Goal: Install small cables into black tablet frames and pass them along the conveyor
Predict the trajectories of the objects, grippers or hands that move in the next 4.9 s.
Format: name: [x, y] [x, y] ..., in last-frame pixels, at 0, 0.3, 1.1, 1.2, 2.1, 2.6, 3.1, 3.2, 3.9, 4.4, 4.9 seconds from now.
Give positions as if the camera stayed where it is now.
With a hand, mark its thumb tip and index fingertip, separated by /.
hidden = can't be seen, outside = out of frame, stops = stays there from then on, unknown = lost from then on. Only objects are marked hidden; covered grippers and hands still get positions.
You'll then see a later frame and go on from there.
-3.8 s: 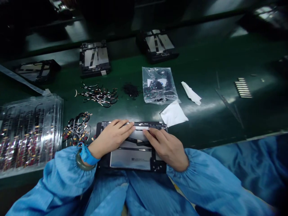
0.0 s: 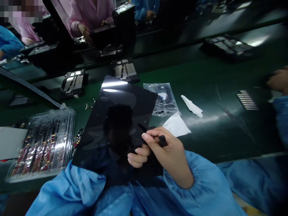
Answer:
black tablet frame with screen: [115, 129] [119, 133] [148, 160] [156, 157] [109, 73] stops
black tablet frame with screen: [125, 71] [125, 71] [125, 71] [125, 71] [77, 63] [132, 163] [135, 158] stops
black tweezers: [153, 136] [189, 139] [188, 163] [204, 163] [192, 126] [186, 109] [174, 116] [174, 114] [167, 113] [171, 118] [166, 122]
left hand: [139, 126]/[140, 149] [153, 140]/[140, 145] [134, 129]/[129, 118] [123, 106]/[117, 99] [53, 69]/[59, 66] [110, 138]/[113, 140] [147, 118]/[148, 109] [151, 116]/[152, 110] [147, 119]/[154, 115] [154, 133]/[153, 130] [142, 133]/[144, 131]
right hand: [145, 133]/[145, 138] [170, 130]/[164, 132] [180, 158]/[170, 148] [187, 153]/[179, 144] unknown

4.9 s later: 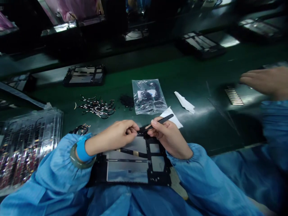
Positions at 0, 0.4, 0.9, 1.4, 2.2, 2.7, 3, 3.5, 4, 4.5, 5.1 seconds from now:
black tweezers: [160, 122] [145, 127] [143, 130] [150, 127] [130, 144] [127, 149] [93, 177] [103, 154] [116, 144] [119, 157] [108, 168]
small black flex cable: hidden hidden hidden hidden hidden [77, 158] [85, 152] [100, 141] [106, 138] stops
left hand: [136, 134]/[138, 132] [103, 128]/[102, 130] [91, 137]/[91, 135] [88, 165]/[92, 159] [82, 165]/[86, 160] [73, 169]/[82, 163] [57, 198]/[63, 193] [97, 158]/[100, 149] [101, 149]/[105, 145] [104, 149]/[107, 149] [105, 152]/[110, 152]
right hand: [149, 121]/[151, 125] [132, 129]/[135, 131] [132, 131]/[136, 132] [132, 129]/[139, 128] [120, 146]/[120, 148] [114, 153]/[116, 156] [80, 182]/[79, 191] [89, 155]/[88, 154] [103, 142]/[105, 143] [107, 147]/[107, 141] [111, 153]/[108, 146]

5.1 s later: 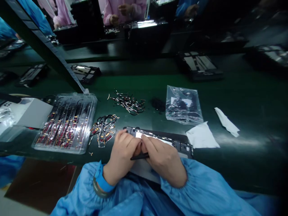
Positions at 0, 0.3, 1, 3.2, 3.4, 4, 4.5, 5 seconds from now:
black tweezers: [141, 157] [150, 165] [170, 149] [156, 153] [157, 151] [159, 154] [160, 153] [167, 154]
small black flex cable: [142, 128] [142, 129] [145, 133] [158, 138] [154, 135] [160, 136] stops
left hand: [138, 141]/[141, 144] [136, 140]/[139, 141] [146, 144]/[145, 146] [89, 132]/[86, 131] [145, 142]/[145, 140] [152, 141]/[155, 140] [149, 141]/[155, 141] [151, 138]/[154, 139]
right hand: [146, 144]/[141, 137] [149, 146]/[144, 139] [152, 141]/[149, 137] [163, 145]/[159, 139] [163, 144]/[159, 139] [165, 145]/[161, 139] [165, 145]/[161, 139] [168, 144]/[163, 139]

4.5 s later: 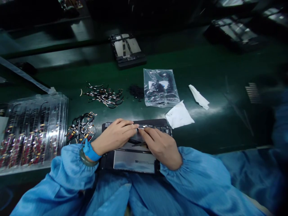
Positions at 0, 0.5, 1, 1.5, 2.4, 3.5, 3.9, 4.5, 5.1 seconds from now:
black tweezers: [140, 144] [147, 143] [145, 146] [142, 147] [141, 146] [157, 137] [159, 137] [158, 137] [179, 147]
small black flex cable: [140, 127] [138, 127] [136, 128] [135, 129] [136, 129] [144, 132] [145, 131] stops
left hand: [129, 134]/[136, 133] [130, 132]/[133, 132] [128, 132]/[133, 132] [128, 132]/[133, 132] [130, 133]/[135, 131] [130, 134]/[140, 130] [129, 135]/[140, 131] [129, 135]/[140, 131] [136, 129]/[132, 122]
right hand: [144, 135]/[140, 130] [147, 134]/[142, 129] [146, 135]/[139, 131] [147, 136]/[138, 130] [149, 136]/[139, 131] [158, 140]/[150, 134] [156, 137]/[150, 132] [156, 136]/[149, 132] [175, 144]/[174, 136]

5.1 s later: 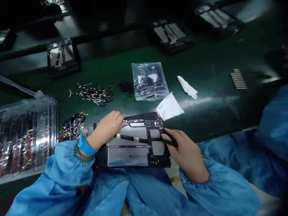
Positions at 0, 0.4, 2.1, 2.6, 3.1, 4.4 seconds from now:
black tablet frame with screen: [131, 144] [130, 143] hidden hidden [66, 63] [66, 63]
black tweezers: [170, 139] [148, 145] [171, 144] [129, 93] [90, 46] [87, 132]
right hand: [166, 136]/[165, 128] [145, 135]/[143, 125] [157, 142]/[154, 137] unknown

